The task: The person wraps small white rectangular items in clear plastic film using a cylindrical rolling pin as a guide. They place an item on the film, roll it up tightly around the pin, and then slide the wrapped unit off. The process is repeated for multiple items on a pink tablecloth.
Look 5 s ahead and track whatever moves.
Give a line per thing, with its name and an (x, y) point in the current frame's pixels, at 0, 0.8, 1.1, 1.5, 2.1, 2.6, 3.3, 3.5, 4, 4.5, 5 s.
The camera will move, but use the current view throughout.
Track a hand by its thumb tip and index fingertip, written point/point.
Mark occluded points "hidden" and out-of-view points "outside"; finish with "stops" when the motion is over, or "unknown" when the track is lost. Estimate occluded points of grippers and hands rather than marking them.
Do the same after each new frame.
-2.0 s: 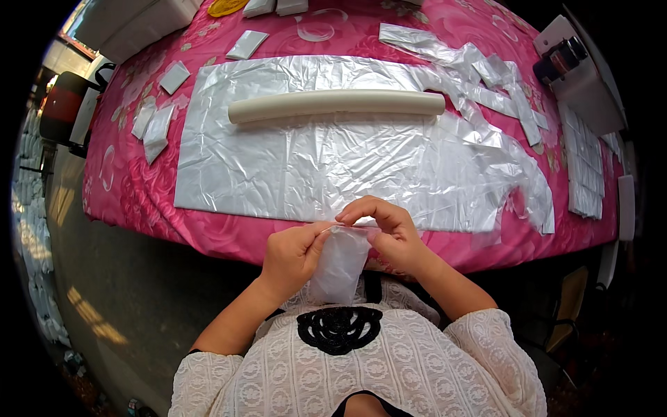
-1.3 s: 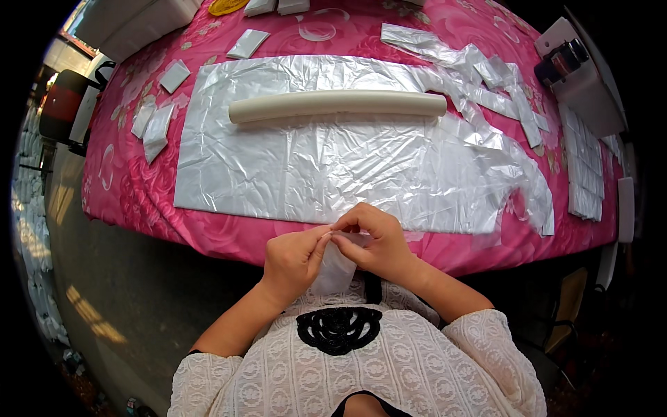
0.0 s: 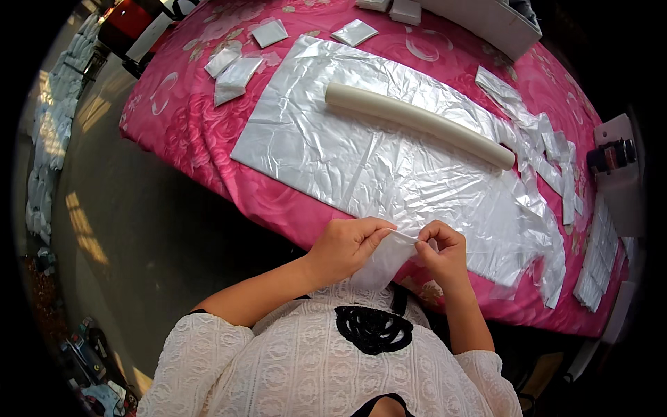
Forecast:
white cylindrical rolling pin: (425, 121) (425, 121) (424, 122) (428, 170) (450, 190) (449, 189) stops
small folded plastic bag: (384, 259) (225, 87) (234, 82) stops
large translucent plastic bag: (401, 177) (401, 177) (401, 177) (401, 177) (426, 184) (435, 191) (431, 194) (432, 194) (436, 200) (430, 200) (387, 171)
left hand: (384, 236)/(387, 228) (204, 107)/(183, 99) (297, 121)/(295, 91) (433, 215)/(445, 170) (454, 238)/(465, 206) (473, 251)/(476, 221) (447, 237)/(442, 241) (440, 245)/(435, 245) (435, 238)/(429, 241) (397, 197)/(395, 194) (278, 120)/(278, 112)
right hand: (417, 244)/(420, 244) (423, 209)/(426, 199) (459, 151)/(471, 123) (444, 219)/(454, 189) (547, 238)/(550, 239) (474, 243)/(478, 236) (455, 238)/(462, 222) (455, 240)/(461, 222) (483, 236)/(484, 232) (531, 245)/(544, 234) (404, 282)/(428, 278)

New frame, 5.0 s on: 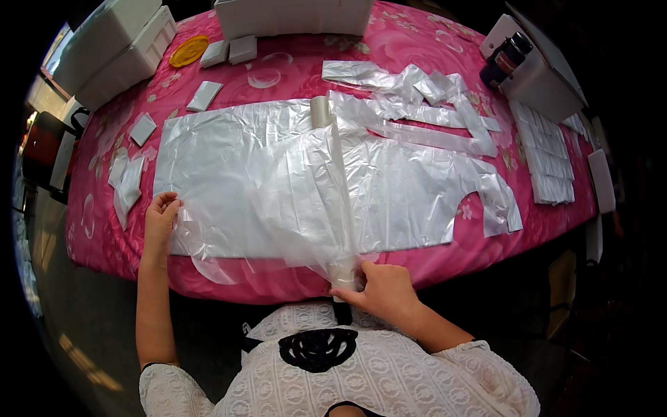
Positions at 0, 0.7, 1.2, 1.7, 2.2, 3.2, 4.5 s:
large translucent plastic bag: (297, 198) (302, 197) (314, 198) (341, 202) (359, 198) (335, 190) (301, 199)
left hand: (177, 201)/(175, 194) (200, 201)/(199, 191) (223, 208)/(224, 193) (315, 253)/(317, 225) (300, 255)/(305, 238) (315, 228)/(313, 207) (249, 210)/(245, 192)
right hand: (336, 293)/(363, 278) (373, 248)/(383, 257) (439, 216)/(447, 206) (375, 192)/(366, 180) (401, 219)/(423, 175) (321, 260)/(310, 220) (342, 254)/(333, 218)

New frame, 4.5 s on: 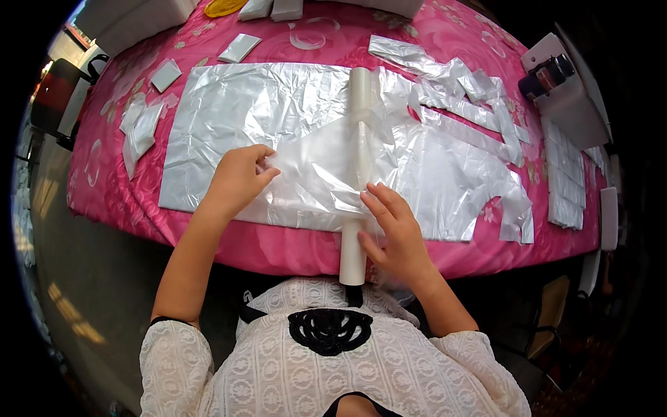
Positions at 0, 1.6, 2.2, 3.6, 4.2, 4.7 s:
white cylindrical rolling pin: (357, 170) (357, 170) (357, 170) (352, 172) (323, 173) (332, 174)
large translucent plastic bag: (328, 169) (351, 176) (351, 181) (312, 165) (304, 162) (319, 160)
left hand: (272, 173)/(269, 153) (340, 220)/(346, 214) (336, 225)/(324, 230) (202, 127)/(196, 133) (196, 120)/(190, 118) (326, 191)/(328, 154)
right hand: (365, 233)/(364, 195) (354, 228)/(357, 211) (368, 218)/(372, 200) (340, 274)/(370, 256) (341, 279)/(365, 266) (348, 275)/(368, 271)

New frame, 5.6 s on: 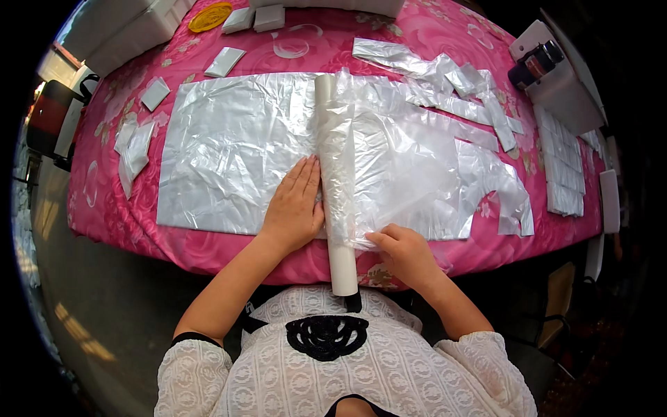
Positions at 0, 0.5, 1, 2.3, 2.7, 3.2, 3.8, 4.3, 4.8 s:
white cylindrical rolling pin: (335, 179) (335, 179) (335, 179) (328, 180) (326, 180) (321, 181) (314, 180) stops
large translucent plastic bag: (354, 172) (355, 172) (356, 175) (305, 172) (305, 175) (303, 175) (299, 175) (298, 172) (289, 170)
left hand: (318, 202)/(316, 163) (318, 202)/(318, 166) (318, 203)/(317, 166) (208, 165)/(197, 148) (232, 180)/(232, 147) (318, 236)/(313, 194) (268, 210)/(274, 196) (301, 234)/(312, 211) (182, 218)/(177, 187)
right hand: (385, 248)/(373, 234) (459, 203)/(457, 197) (379, 251)/(374, 208) (348, 258)/(341, 219) (342, 258)/(335, 215) (332, 260)/(323, 215) (327, 261)/(320, 212) (327, 260)/(325, 209) (327, 258)/(323, 206)

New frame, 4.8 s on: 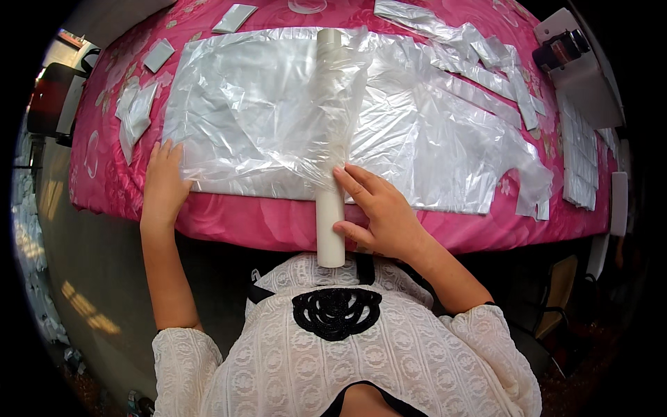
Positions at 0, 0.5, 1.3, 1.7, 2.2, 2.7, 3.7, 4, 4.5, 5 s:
white cylindrical rolling pin: (329, 142) (333, 142) (340, 143) (339, 141) (339, 141) (333, 142) (401, 134) (530, 155) (381, 134) (461, 126)
large translucent plastic bag: (302, 130) (297, 129) (311, 131) (310, 129) (312, 132) (308, 131) (330, 136) (373, 128) stops
left hand: (186, 182)/(180, 149) (250, 184)/(268, 165) (306, 201)/(300, 157) (296, 196)/(298, 158) (254, 163)/(242, 130) (257, 175)/(243, 135) (248, 170)/(227, 132) (246, 171)/(226, 128) (240, 170)/(221, 129) (246, 170)/(220, 129)
right hand: (341, 225)/(339, 168) (341, 228)/(340, 170) (336, 234)/(329, 188) (344, 225)/(338, 179) (338, 228)/(339, 177) (332, 221)/(321, 179) (391, 234)/(429, 188) (514, 210)/(538, 194) (401, 249)/(433, 182) (456, 209)/(489, 169)

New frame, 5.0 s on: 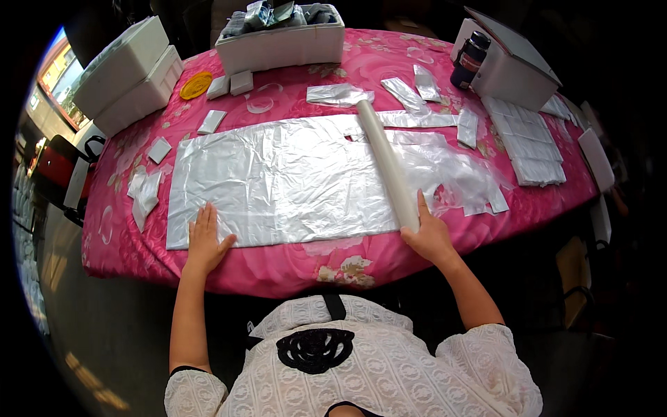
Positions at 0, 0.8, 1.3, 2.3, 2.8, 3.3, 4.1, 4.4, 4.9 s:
white cylindrical rolling pin: (389, 165) (316, 201) (293, 210) (319, 203) (318, 198) (318, 201) (326, 204) stops
large translucent plastic bag: (328, 188) (328, 188) (328, 188) (337, 193) (332, 191) (289, 202) (273, 193) stops
left hand: (233, 237)/(211, 207) (234, 234)/(212, 205) (297, 230)/(278, 188) (337, 222)/(328, 189) (334, 200)/(336, 199) (181, 200)/(182, 188) (316, 212)/(310, 185) stops
right hand: (405, 231)/(425, 190) (343, 272)/(354, 225) (333, 232)/(338, 200) (446, 168)/(449, 161) (322, 249)/(312, 230) (323, 277)/(345, 272) (327, 216)/(342, 221) (324, 159)/(338, 150) (342, 181)/(342, 184)

